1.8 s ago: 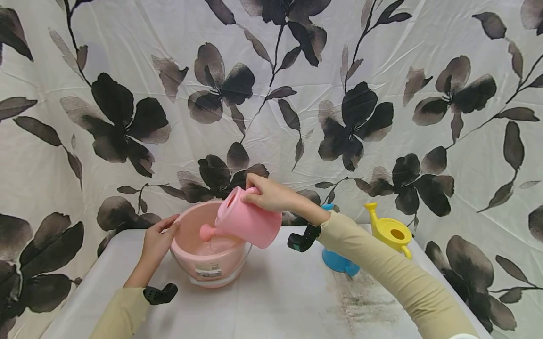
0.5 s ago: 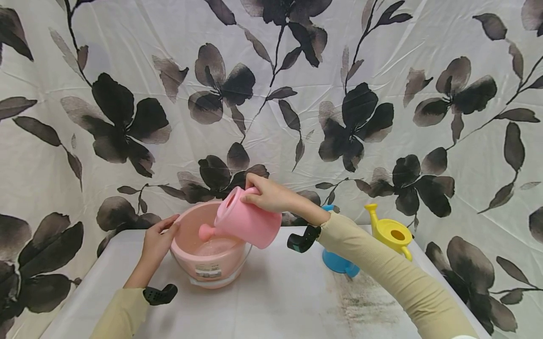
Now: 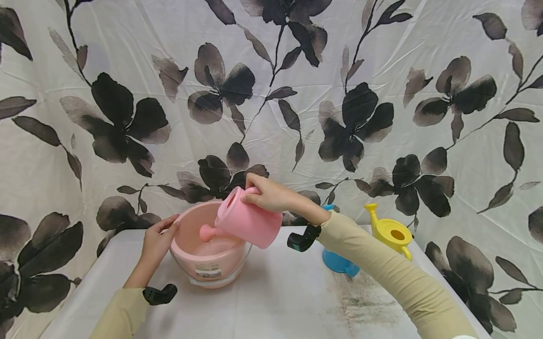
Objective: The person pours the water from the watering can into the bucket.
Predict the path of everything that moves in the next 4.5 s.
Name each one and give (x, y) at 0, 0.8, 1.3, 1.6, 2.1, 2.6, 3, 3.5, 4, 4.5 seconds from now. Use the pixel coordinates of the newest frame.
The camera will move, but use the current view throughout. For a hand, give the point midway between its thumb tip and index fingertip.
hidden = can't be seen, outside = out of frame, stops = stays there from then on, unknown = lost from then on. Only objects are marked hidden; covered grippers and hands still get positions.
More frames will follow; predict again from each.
pink watering can: (249, 218) (252, 216) (253, 218) (255, 218) (262, 222) (270, 225) (276, 231) (279, 234) (286, 240) (295, 241)
right hand: (239, 196) (240, 195) (244, 194) (249, 194) (260, 201) (274, 207) (284, 216) (287, 221) (293, 225) (303, 229)

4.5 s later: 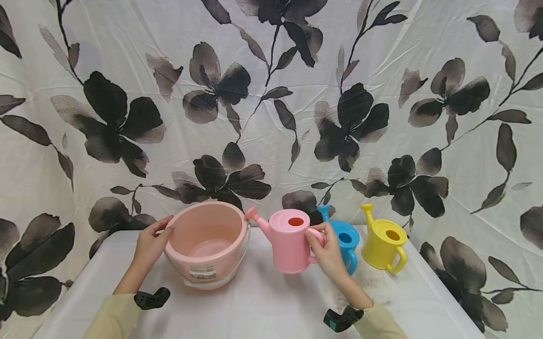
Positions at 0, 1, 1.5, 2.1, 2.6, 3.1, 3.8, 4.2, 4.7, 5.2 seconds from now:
right hand: (299, 230) (292, 239) (291, 243) (290, 249) (295, 252) (327, 245) (348, 252) (340, 251) (344, 251) (350, 251)

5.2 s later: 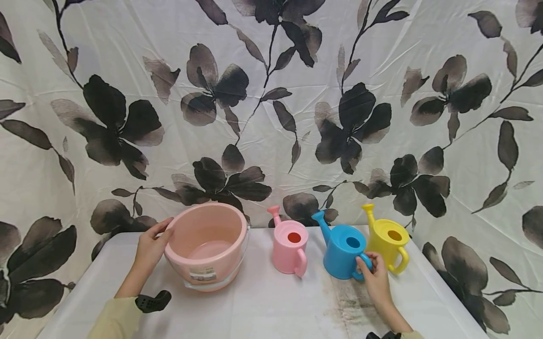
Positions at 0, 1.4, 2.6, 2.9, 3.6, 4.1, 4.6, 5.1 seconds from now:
blue watering can: (345, 251) (349, 256) (331, 243) (317, 239) (290, 234) (280, 230) (274, 227) (269, 227)
right hand: (352, 252) (361, 252) (347, 234) (333, 228) (302, 217) (288, 209) (279, 205) (273, 205)

